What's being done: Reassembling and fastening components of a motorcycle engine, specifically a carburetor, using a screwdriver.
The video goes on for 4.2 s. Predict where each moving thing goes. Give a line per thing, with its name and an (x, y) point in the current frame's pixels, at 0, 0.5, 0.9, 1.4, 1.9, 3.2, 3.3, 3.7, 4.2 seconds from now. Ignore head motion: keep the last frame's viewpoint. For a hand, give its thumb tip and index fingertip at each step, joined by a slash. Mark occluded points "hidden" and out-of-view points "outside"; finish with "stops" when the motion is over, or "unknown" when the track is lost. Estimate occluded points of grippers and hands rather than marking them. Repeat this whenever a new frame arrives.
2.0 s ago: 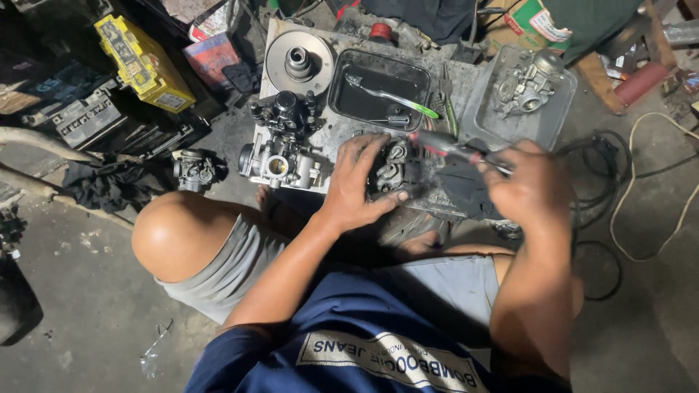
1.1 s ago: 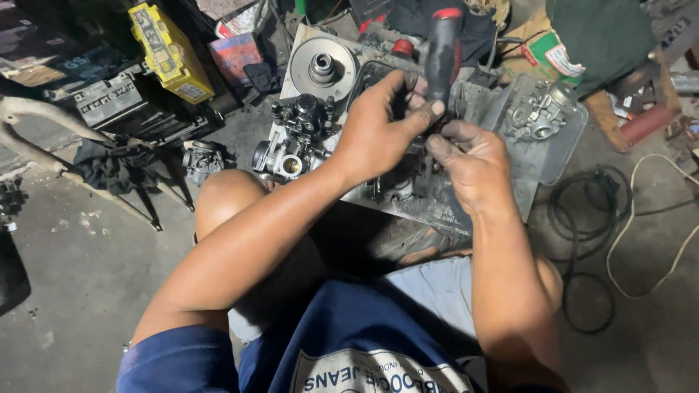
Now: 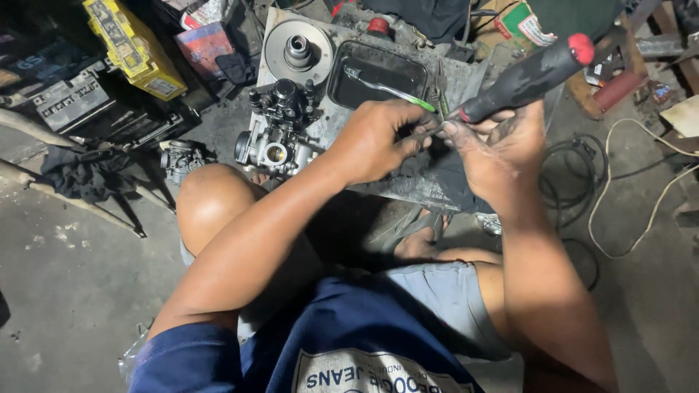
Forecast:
red and black screwdriver: (483, 106) (455, 95) (468, 87) (472, 107) (459, 105) (455, 99) (452, 102) (460, 103) (462, 97)
small dull gray carburetor: (379, 160) (379, 160) (379, 160) (384, 145) stops
left hand: (426, 137)/(420, 134) (415, 135)/(411, 126) (403, 138)/(401, 110) (386, 189)/(389, 122) (384, 188)/(387, 130) (381, 189)/(385, 136) (380, 189)/(382, 138) (385, 188)/(379, 137) (385, 195)/(377, 139)
right hand: (452, 120)/(495, 88) (449, 100)/(462, 85) (449, 96)/(455, 85) (457, 110)/(460, 104) (445, 108)/(448, 98) (431, 112)/(528, 39) (432, 114)/(530, 50) (461, 95)/(502, 70) (445, 93)/(483, 66)

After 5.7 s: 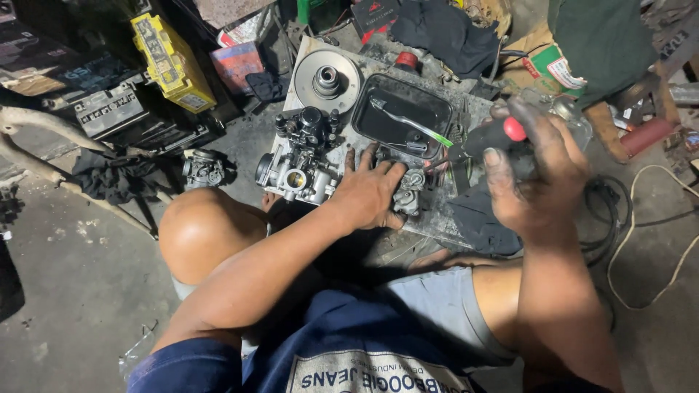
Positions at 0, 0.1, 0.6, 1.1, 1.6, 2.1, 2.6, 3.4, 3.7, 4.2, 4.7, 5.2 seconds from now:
right hand: (490, 154)/(511, 103) (472, 154)/(508, 109) (464, 159)/(510, 104) (489, 159)/(512, 107) (476, 154)/(507, 106) (476, 156)/(505, 106) (477, 162)/(503, 110) (493, 150)/(538, 93) (482, 155)/(516, 102) (470, 161)/(505, 106) (471, 157)/(508, 105) (475, 166)/(504, 110)

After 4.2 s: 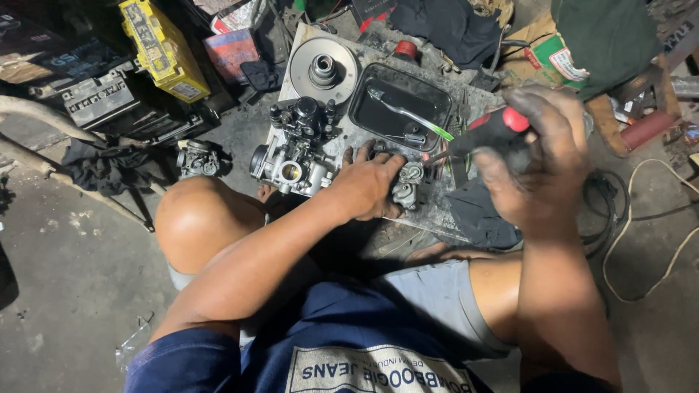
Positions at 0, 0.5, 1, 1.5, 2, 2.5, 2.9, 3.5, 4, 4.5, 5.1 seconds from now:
red and black screwdriver: (472, 141) (473, 140) (471, 141) (472, 145) (474, 145) (477, 141) (477, 141) (478, 138) (475, 140) (476, 143) (457, 143)
left hand: (393, 216)/(399, 158) (394, 216)/(400, 158) (393, 217)/(399, 160) (392, 216)/(399, 159) (394, 216)/(399, 160) (394, 216)/(397, 160) (393, 216)/(398, 160) (393, 214)/(398, 160) (394, 215)/(397, 161) (402, 199)/(405, 146) (392, 169)/(402, 129)
right hand: (473, 152)/(510, 95) (474, 148)/(513, 94) (478, 158)/(508, 99) (477, 157)/(507, 104) (480, 153)/(512, 102) (478, 147)/(511, 96) (472, 149)/(517, 95) (500, 144)/(537, 90) (501, 151)/(522, 96) (501, 150)/(529, 94) (485, 154)/(516, 99)

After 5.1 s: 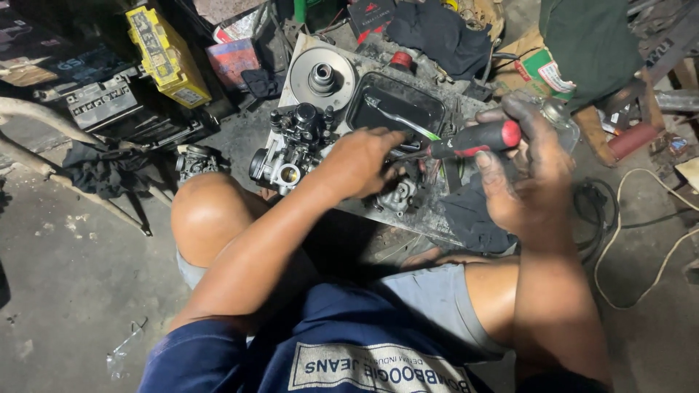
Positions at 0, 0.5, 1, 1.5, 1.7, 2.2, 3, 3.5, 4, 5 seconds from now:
red and black screwdriver: (453, 146) (452, 147) (453, 143) (451, 139) (450, 135) (450, 131) (448, 133) (447, 132) (445, 143) (455, 134)
left hand: (390, 171)/(400, 133) (392, 198)/(382, 158) (395, 192)/(388, 154) (394, 192)/(396, 152) (395, 188)/(401, 152) (387, 185)/(402, 152) (393, 186)/(402, 152) (388, 186)/(402, 150) (392, 183)/(398, 159) (393, 184)/(400, 157)
right hand: (480, 156)/(509, 103) (474, 156)/(504, 106) (454, 144)/(496, 95) (458, 145)/(490, 94) (481, 141)/(512, 84) (471, 140)/(496, 93) (472, 144)/(492, 95) (466, 137)/(487, 92) (443, 156)/(482, 92) (457, 139)/(497, 86)

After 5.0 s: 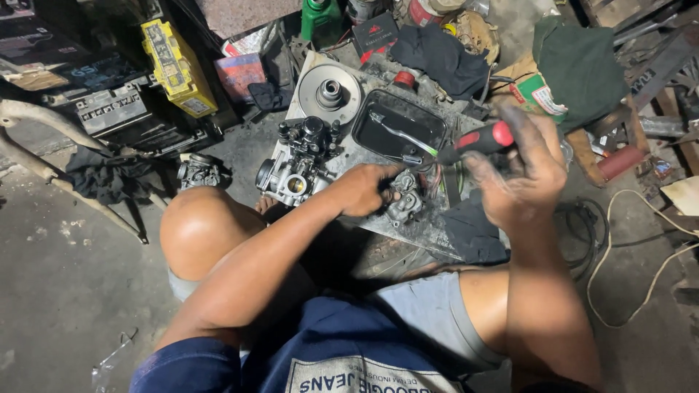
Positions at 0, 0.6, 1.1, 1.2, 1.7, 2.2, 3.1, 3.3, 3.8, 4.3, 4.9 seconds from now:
red and black screwdriver: (460, 150) (455, 150) (455, 152) (453, 154) (453, 149) (454, 149) (457, 153) (464, 151) (471, 160) (466, 166) (464, 165)
left hand: (394, 197)/(401, 170) (395, 198)/(400, 172) (379, 199)/(401, 166) (383, 199)/(402, 167) (382, 200)/(401, 169) (378, 198)/(400, 168) (392, 199)/(410, 167) (395, 191)/(410, 166) (394, 174)/(405, 158) (405, 198)/(403, 168) (404, 194)/(402, 165)
right hand: (462, 155)/(500, 106) (470, 153)/(488, 109) (476, 163)/(494, 109) (470, 163)/(487, 110) (458, 165)/(485, 108) (462, 160)/(480, 111) (451, 167)/(456, 143) (455, 167)/(465, 137) (465, 177)/(476, 145) (452, 173)/(462, 155) (452, 176)/(461, 157)

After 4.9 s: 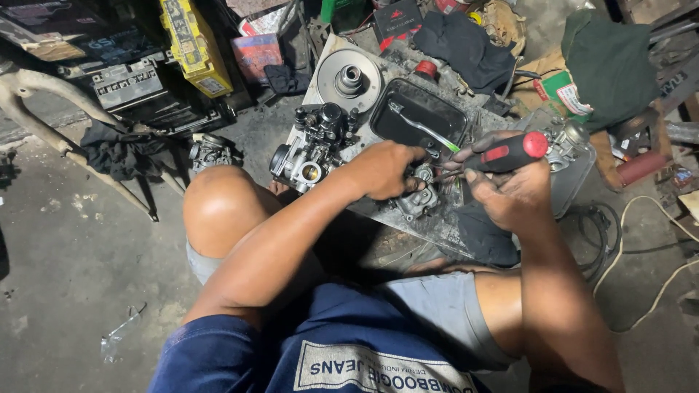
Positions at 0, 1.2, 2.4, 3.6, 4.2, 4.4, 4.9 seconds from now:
red and black screwdriver: (486, 160) (485, 167) (490, 175) stops
left hand: (420, 187)/(420, 156) (421, 217)/(422, 156) (407, 211)/(422, 156) (401, 209)/(417, 155) (393, 203)/(416, 155) (408, 217)/(417, 157) (408, 217)/(418, 155)
right hand: (473, 171)/(483, 152) (468, 176)/(485, 149) (506, 178)/(527, 146) (502, 185)/(527, 139) (487, 186)/(520, 149) (499, 187)/(524, 143) (511, 191)/(526, 141)

